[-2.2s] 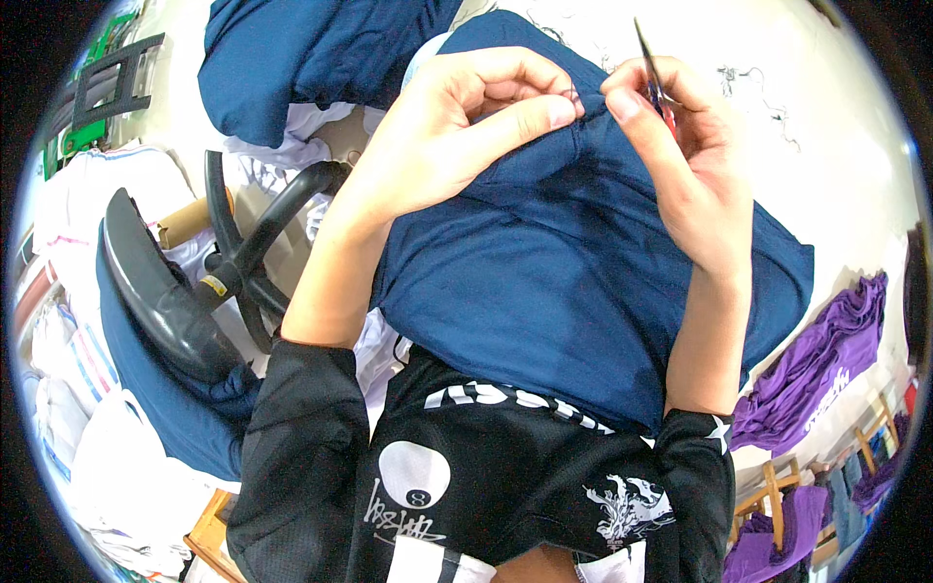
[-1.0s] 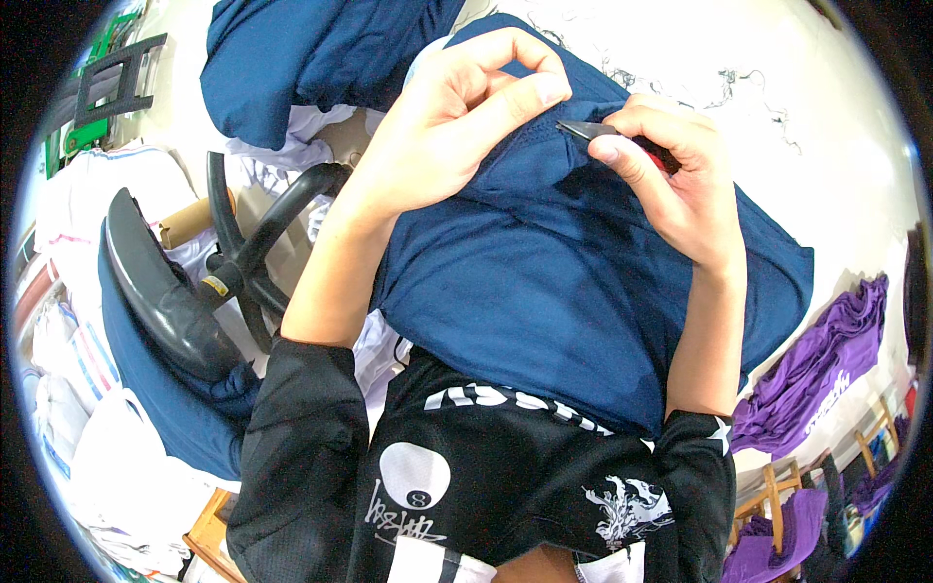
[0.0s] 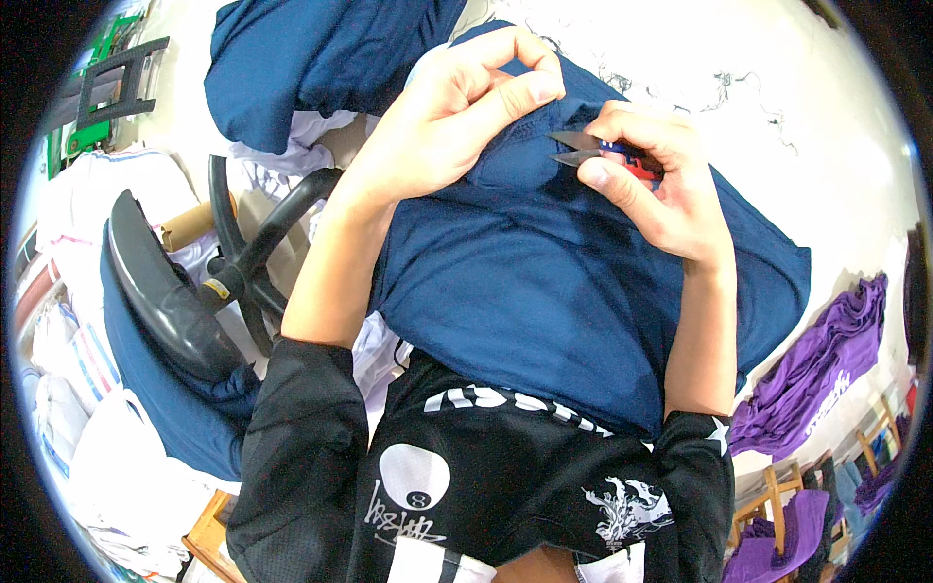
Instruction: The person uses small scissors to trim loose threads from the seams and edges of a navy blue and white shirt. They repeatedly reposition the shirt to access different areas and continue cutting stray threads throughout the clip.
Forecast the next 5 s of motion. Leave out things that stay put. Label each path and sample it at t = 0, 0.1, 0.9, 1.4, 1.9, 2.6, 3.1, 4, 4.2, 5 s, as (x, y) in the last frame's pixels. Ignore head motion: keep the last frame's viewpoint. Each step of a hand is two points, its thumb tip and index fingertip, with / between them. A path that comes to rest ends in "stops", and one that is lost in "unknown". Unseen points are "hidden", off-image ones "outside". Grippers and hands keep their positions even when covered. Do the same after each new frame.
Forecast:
navy blue shirt: (554, 265) (561, 264) (582, 242) (581, 238) (576, 235) (575, 237) (574, 235) (578, 238) stops
small red and blue thread scissors: (608, 152) (629, 123) (674, 97) (637, 105) (692, 98) (691, 99) (678, 90) (653, 112) (646, 112) (647, 117)
left hand: (552, 91)/(549, 93) (561, 82)/(559, 86) (604, 81)/(638, 60) (588, 30)/(585, 38) (568, 82)/(606, 43) (586, 68)/(594, 65) (578, 33)/(573, 39) (591, 47)/(582, 53) (602, 63)/(596, 64) (617, 65)/(608, 68)
right hand: (580, 166)/(590, 155) (596, 147)/(596, 117) (623, 82)/(619, 59) (591, 99)/(609, 83) (651, 82)/(643, 82) (648, 81)/(639, 83) (642, 91)/(647, 79) (622, 115)/(649, 106) (616, 120)/(644, 107) (616, 126)/(637, 109)

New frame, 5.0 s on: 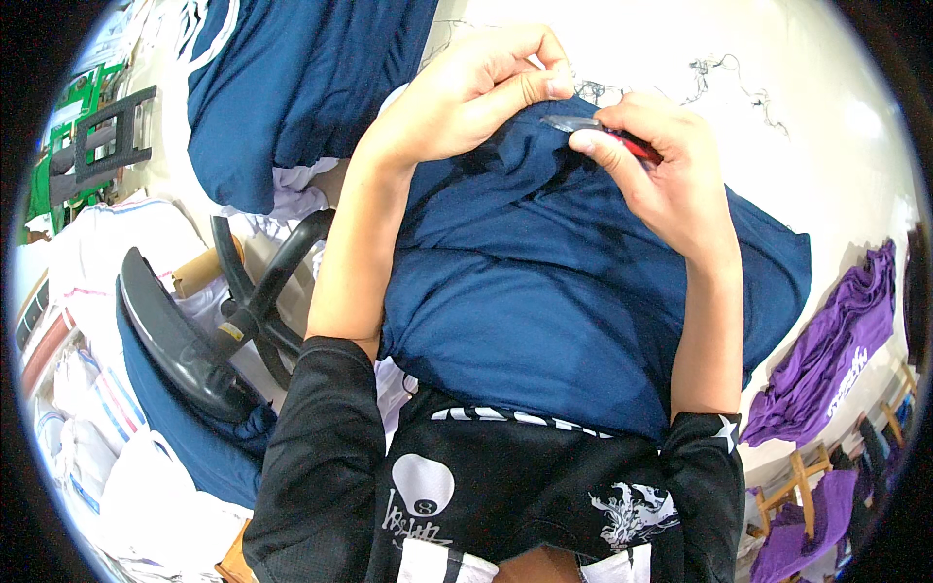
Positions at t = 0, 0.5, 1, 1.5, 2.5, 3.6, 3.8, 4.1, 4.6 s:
navy blue shirt: (551, 270) (590, 267) (617, 284) (650, 312) (653, 332) (656, 330) (662, 334) stops
small red and blue thread scissors: (606, 133) (780, 210) (774, 258) (774, 299) (797, 329) stops
left hand: (565, 85)/(560, 89) outside (737, 189)/(733, 171) (763, 287)/(778, 271) (751, 309)/(774, 281) (762, 295)/(763, 279) (776, 293)/(772, 281) (782, 273)/(771, 266) (792, 253)/(773, 253)
right hand: (575, 148)/(596, 125) (761, 203)/(770, 198) (772, 264)/(781, 249) (770, 283)/(786, 278) (802, 311)/(795, 298) (767, 305)/(769, 297) (768, 305)/(768, 299) (765, 312)/(761, 306) (771, 306)/(772, 304)

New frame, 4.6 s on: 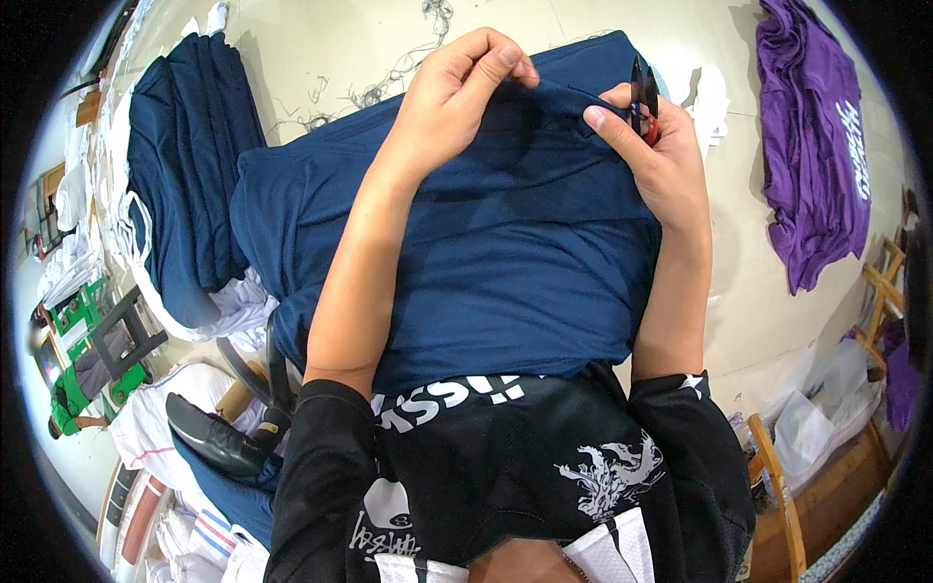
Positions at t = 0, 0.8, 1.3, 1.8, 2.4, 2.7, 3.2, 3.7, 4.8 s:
small red and blue thread scissors: (644, 103) (640, 104) (641, 104) (638, 103) (640, 107) (633, 116) (616, 107) (597, 120) (608, 108)
left hand: (517, 50)/(529, 70) (534, 48)/(531, 51) (566, 104)/(570, 96) (569, 92)/(569, 104) (576, 120)/(573, 113) (571, 129)/(570, 117) (565, 140)/(562, 128) (561, 140)/(556, 129) (547, 130)/(542, 123)
right hand: (586, 112)/(593, 111) (585, 110)/(592, 106) (583, 111)/(588, 108) (580, 114)/(584, 108) (586, 118)/(588, 107) (590, 117)/(594, 115) (581, 113)/(579, 126) (571, 107)/(572, 117) (570, 111)/(567, 118)

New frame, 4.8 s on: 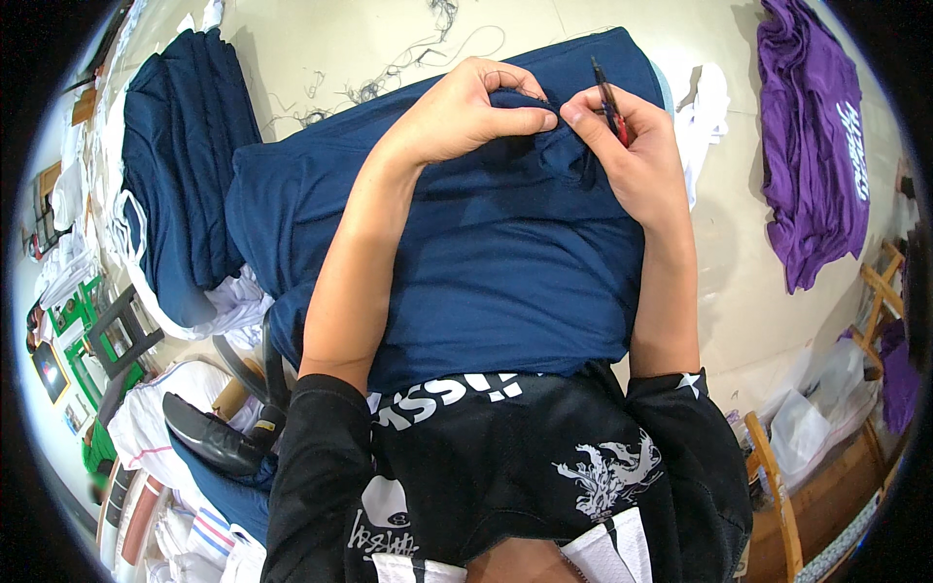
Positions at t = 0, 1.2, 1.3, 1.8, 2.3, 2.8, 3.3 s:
small red and blue thread scissors: (609, 105) (603, 108) (599, 121) (566, 113) (622, 95) (598, 100) (604, 114)
right hand: (571, 108)/(568, 114) (565, 113)/(565, 123) (559, 109)/(563, 118) (561, 104)/(565, 94) (579, 88)/(574, 103) (571, 103)/(571, 118) (593, 118)/(596, 108)

